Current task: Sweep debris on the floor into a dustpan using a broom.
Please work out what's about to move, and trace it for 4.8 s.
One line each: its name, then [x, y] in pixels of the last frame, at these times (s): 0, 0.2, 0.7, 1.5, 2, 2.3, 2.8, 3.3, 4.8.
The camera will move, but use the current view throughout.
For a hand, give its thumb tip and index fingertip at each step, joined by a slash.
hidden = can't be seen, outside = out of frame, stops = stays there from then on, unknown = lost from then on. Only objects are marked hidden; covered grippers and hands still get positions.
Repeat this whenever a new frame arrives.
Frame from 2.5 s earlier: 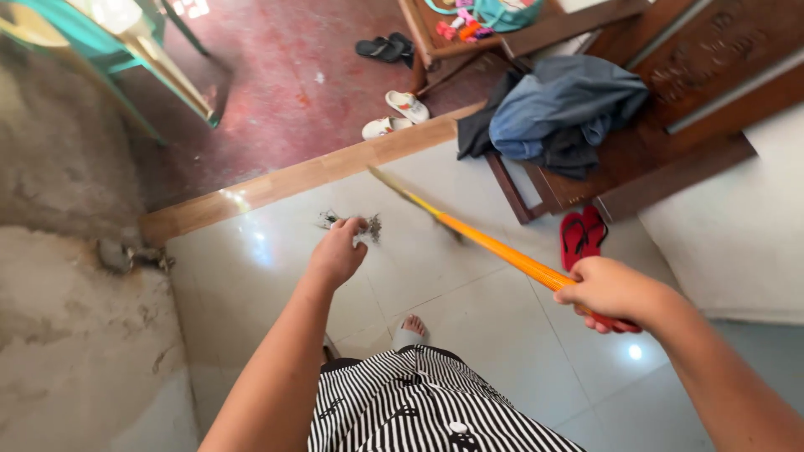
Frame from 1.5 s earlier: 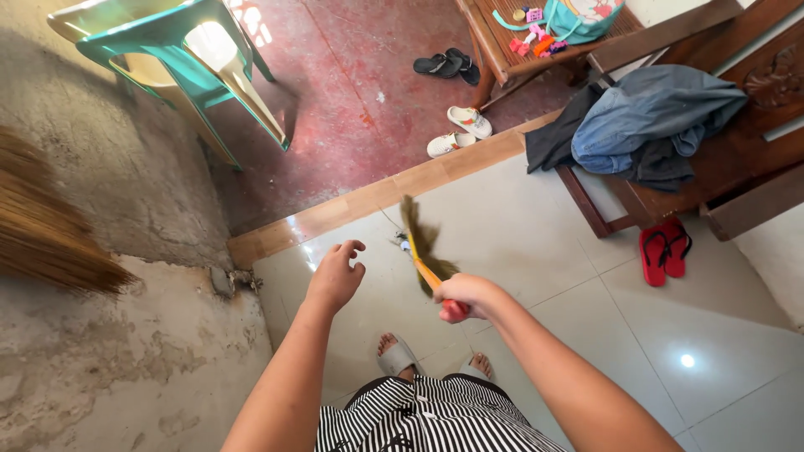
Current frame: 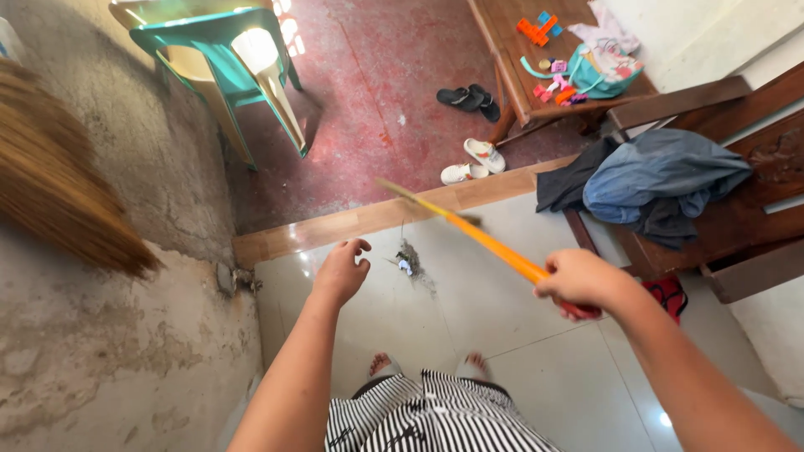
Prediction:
grass broom with orange handle: [471, 231] [473, 215] [494, 177] [472, 194] [394, 243] [394, 288] [450, 244] [338, 310] [362, 297]
left hand: [364, 262]/[366, 250] [369, 248]/[370, 236] [441, 211]/[435, 201] [498, 220]/[480, 172] [438, 231]/[431, 230] [384, 299]/[370, 282] [354, 300]/[340, 293] [317, 320]/[305, 315] [332, 342]/[329, 333]
right hand: [536, 292]/[546, 289] [545, 257]/[552, 252] [581, 183]/[580, 176] [562, 191]/[563, 183] [466, 230]/[468, 239] [448, 281]/[453, 275] [500, 251]/[506, 249] [381, 319]/[389, 318] [410, 271]/[413, 273]

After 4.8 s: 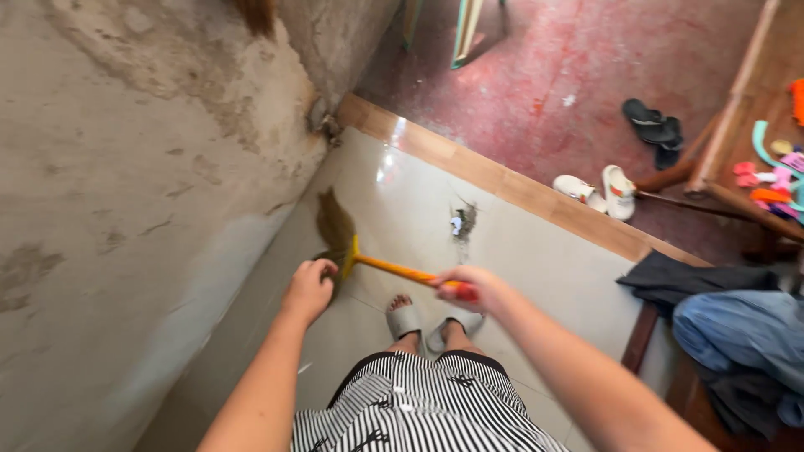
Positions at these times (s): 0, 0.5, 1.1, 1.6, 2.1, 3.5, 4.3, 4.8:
grass broom with orange handle: [381, 265] [516, 245] [539, 304] [586, 234] [487, 169] [302, 146] [299, 131] [302, 115]
left hand: [325, 280]/[330, 270] [445, 252]/[450, 243] [537, 271]/[537, 260] [566, 261]/[556, 252] [500, 182]/[492, 169] [265, 92]/[258, 103] [258, 61]/[231, 78] [317, 28]/[277, 40]
right hand: [437, 282]/[439, 285] [576, 292]/[576, 294] [639, 309]/[642, 310] [679, 269]/[682, 263] [552, 92]/[553, 133] [345, 35]/[340, 52] [368, 33]/[361, 50] [463, 19]/[454, 33]

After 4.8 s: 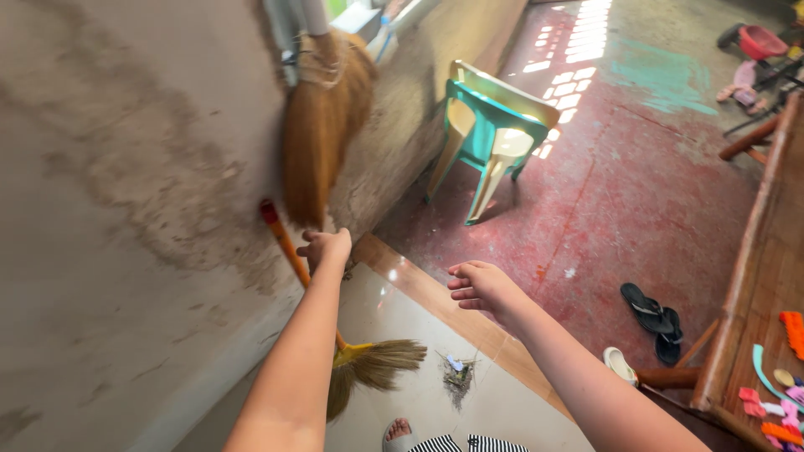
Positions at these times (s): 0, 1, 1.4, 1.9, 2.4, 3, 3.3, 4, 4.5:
left hand: [342, 237]/[307, 235] [568, 174]/[544, 169] [626, 149]/[609, 148] [674, 107]/[659, 101] [728, 41]/[710, 38] outside outside outside outside
right hand: [459, 271]/[452, 273] [704, 214]/[686, 217] [740, 197]/[724, 201] [758, 151]/[744, 155] [801, 84]/[788, 89] [793, 11]/[781, 16] outside outside outside

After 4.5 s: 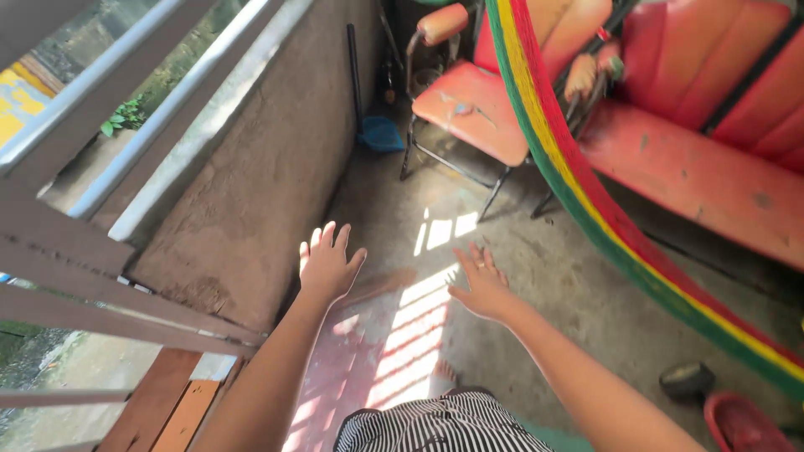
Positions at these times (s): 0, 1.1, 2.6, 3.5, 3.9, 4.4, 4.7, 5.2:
blue dustpan with long black handle: [377, 132] [377, 132] [377, 132] [336, 43] [334, 55] [331, 69] [330, 64] [308, 65]
left hand: [365, 248]/[345, 219] [318, 125]/[300, 98] [347, 6]/outside [310, 22]/[311, 19] [301, 30]/[303, 27] [294, 37]/[295, 34] [293, 31]/[295, 26] [263, 29]/[264, 20]
right hand: [449, 290]/[456, 247] [381, 141]/[378, 121] outside outside outside [346, 13]/[340, 9] [343, 9]/[337, 8] [308, 17]/[299, 19]

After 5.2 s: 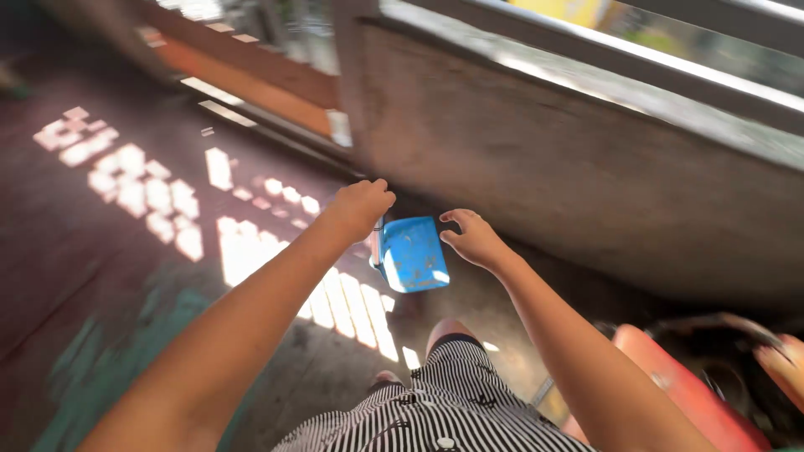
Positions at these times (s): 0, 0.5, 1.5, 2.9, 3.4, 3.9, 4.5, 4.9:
blue dustpan with long black handle: [410, 254] [191, 447] outside outside outside outside outside outside
left hand: [369, 212]/[382, 206] outside/[84, 448] outside unknown
right hand: [444, 235]/[442, 220] [220, 344]/[209, 330] outside outside outside outside outside outside

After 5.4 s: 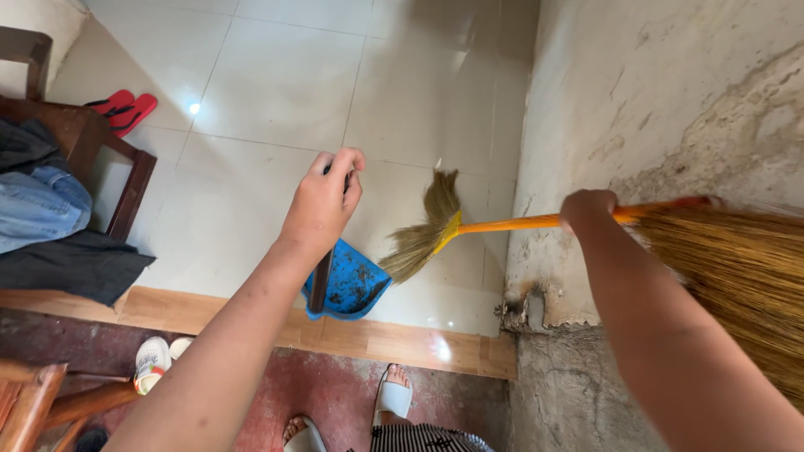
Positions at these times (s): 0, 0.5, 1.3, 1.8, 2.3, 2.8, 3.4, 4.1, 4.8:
grass broom with orange handle: [509, 225] [475, 168] [413, 253] [370, 326] [387, 367] [450, 320] [370, 393] [357, 352] [384, 333]
blue dustpan with long black handle: [344, 284] [277, 363] [213, 400] outside outside outside outside outside outside
left hand: [354, 179]/[358, 168] [261, 235]/[249, 220] [169, 329]/[159, 324] [123, 403]/[118, 406] outside outside outside outside [162, 449]/outside
right hand: [571, 225]/[572, 210] [559, 169]/[568, 163] [384, 320]/[387, 323] [350, 435]/[352, 437] outside [437, 408]/[443, 414] outside outside [382, 443]/[393, 428]

